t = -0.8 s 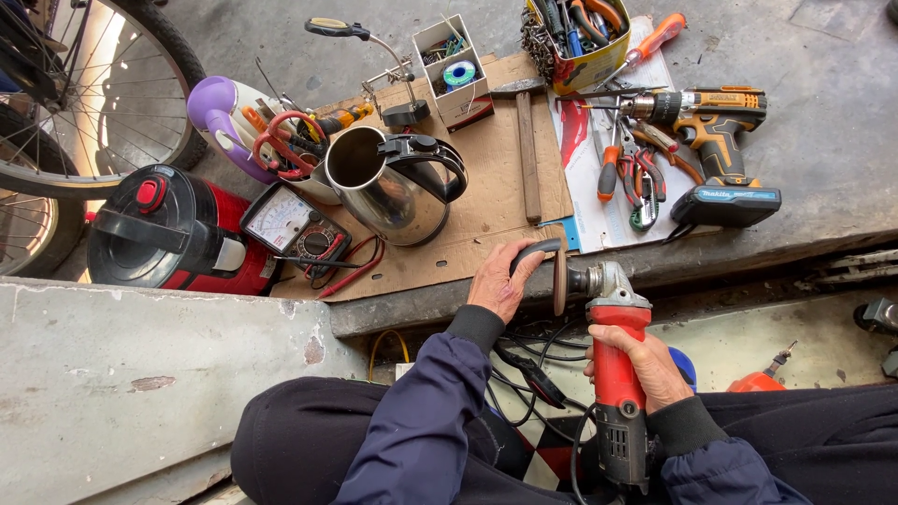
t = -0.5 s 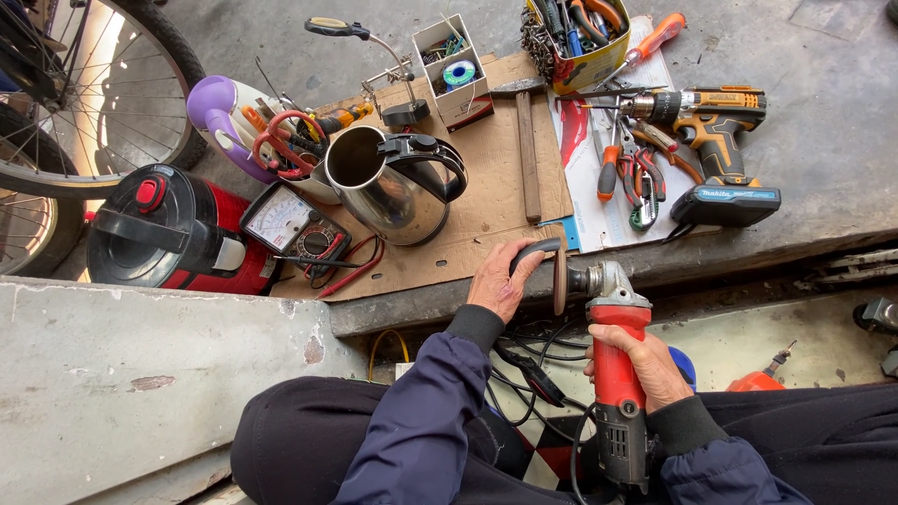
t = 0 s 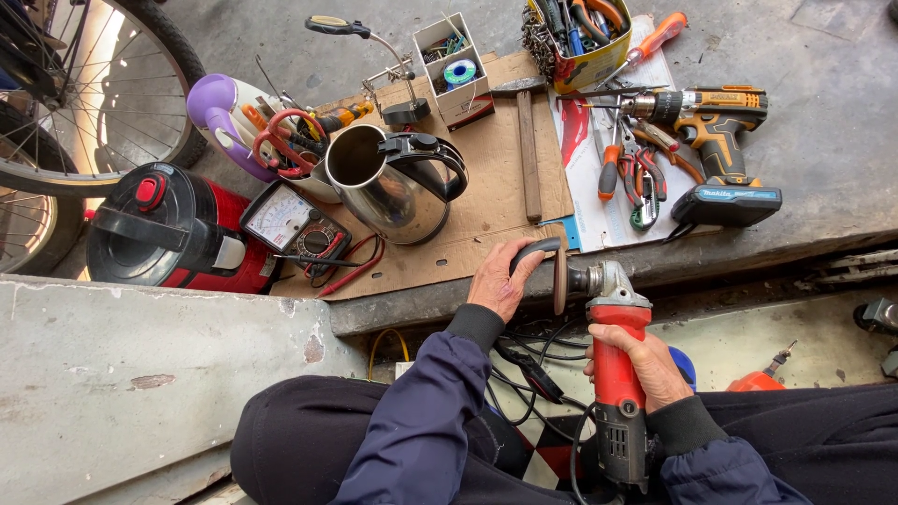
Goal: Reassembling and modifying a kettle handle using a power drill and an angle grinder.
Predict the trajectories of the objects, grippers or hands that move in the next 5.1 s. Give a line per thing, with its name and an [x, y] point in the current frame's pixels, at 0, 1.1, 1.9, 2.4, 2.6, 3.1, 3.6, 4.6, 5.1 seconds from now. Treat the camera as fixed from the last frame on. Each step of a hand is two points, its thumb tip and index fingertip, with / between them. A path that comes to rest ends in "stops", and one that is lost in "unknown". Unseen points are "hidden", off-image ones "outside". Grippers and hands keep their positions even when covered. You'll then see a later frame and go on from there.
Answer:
red angle grinder with sanding disc: [617, 358] [617, 357] [621, 356] [696, 303] [719, 297] [752, 298] [773, 278] [858, 150] [838, 168]
black kettle handle with round lid: [530, 252] [531, 252] [524, 252] [431, 346] stops
left hand: [537, 256]/[534, 244] [537, 257]/[535, 244] [531, 258]/[527, 245] [622, 400]/[614, 347] [647, 414]/[642, 353] [664, 407]/[666, 345] [728, 395]/[732, 377] [566, 252]/[555, 230] [389, 323]/[379, 319]
right hand: [601, 329]/[596, 334] [601, 329]/[597, 334] [609, 326]/[603, 329] [699, 258]/[701, 269] [733, 243]/[743, 250] [785, 244]/[770, 242] [806, 229]/[785, 225] [831, 170]/[862, 166] unknown

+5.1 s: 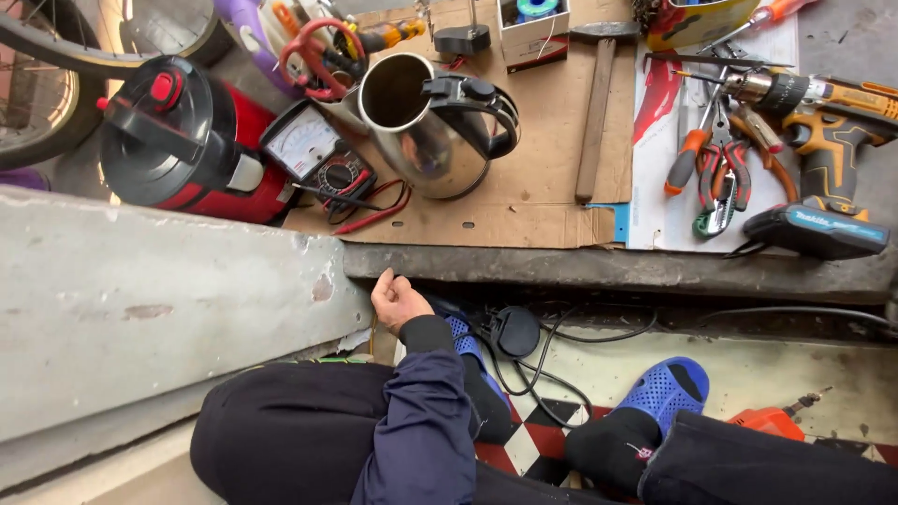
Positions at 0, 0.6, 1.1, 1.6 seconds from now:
black kettle handle with round lid: [452, 310] [452, 310] [435, 308] [532, 281]
left hand: [399, 276]/[390, 270] [475, 312]/[452, 318] [486, 327]/[467, 324] [515, 302]/[506, 274]

